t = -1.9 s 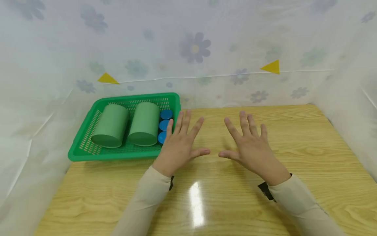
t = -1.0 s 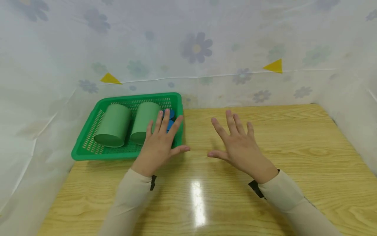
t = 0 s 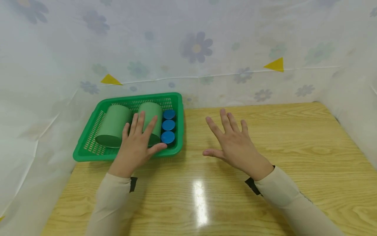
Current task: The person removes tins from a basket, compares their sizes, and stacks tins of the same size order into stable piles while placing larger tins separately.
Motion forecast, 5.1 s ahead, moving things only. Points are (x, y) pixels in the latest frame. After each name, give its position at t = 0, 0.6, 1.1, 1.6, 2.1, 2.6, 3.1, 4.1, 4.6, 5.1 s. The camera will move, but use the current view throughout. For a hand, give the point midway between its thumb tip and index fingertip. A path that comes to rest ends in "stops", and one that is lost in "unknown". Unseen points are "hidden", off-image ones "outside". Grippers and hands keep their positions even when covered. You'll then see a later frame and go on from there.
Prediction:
left hand: (162, 131) (141, 131) (117, 130) (102, 133) (95, 138) (91, 139) stops

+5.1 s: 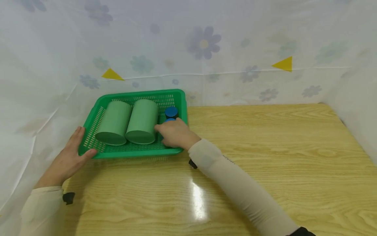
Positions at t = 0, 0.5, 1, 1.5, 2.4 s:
small round blue tin: hidden hidden (159, 131) (158, 123) (166, 114)
right hand: (161, 138) (166, 142) (158, 132) (154, 121) (165, 113)

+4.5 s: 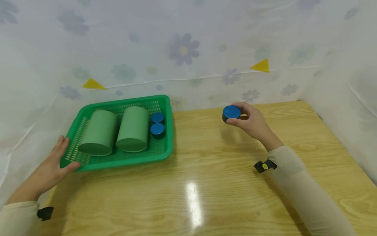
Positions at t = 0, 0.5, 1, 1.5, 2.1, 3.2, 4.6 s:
small round blue tin: (232, 114) (246, 113) (253, 114) (256, 112) (258, 113) (241, 117) (240, 118)
right hand: (232, 113) (245, 111) (252, 112) (256, 110) (258, 110) (242, 114) (233, 101)

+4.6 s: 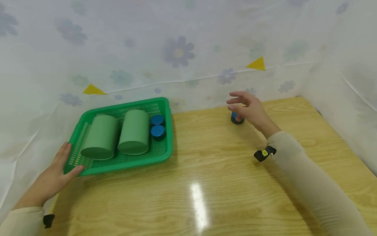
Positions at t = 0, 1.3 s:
right hand: (231, 100) (183, 101)

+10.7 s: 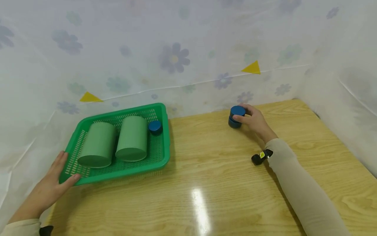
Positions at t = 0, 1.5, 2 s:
right hand: (238, 110) (243, 97) (231, 90)

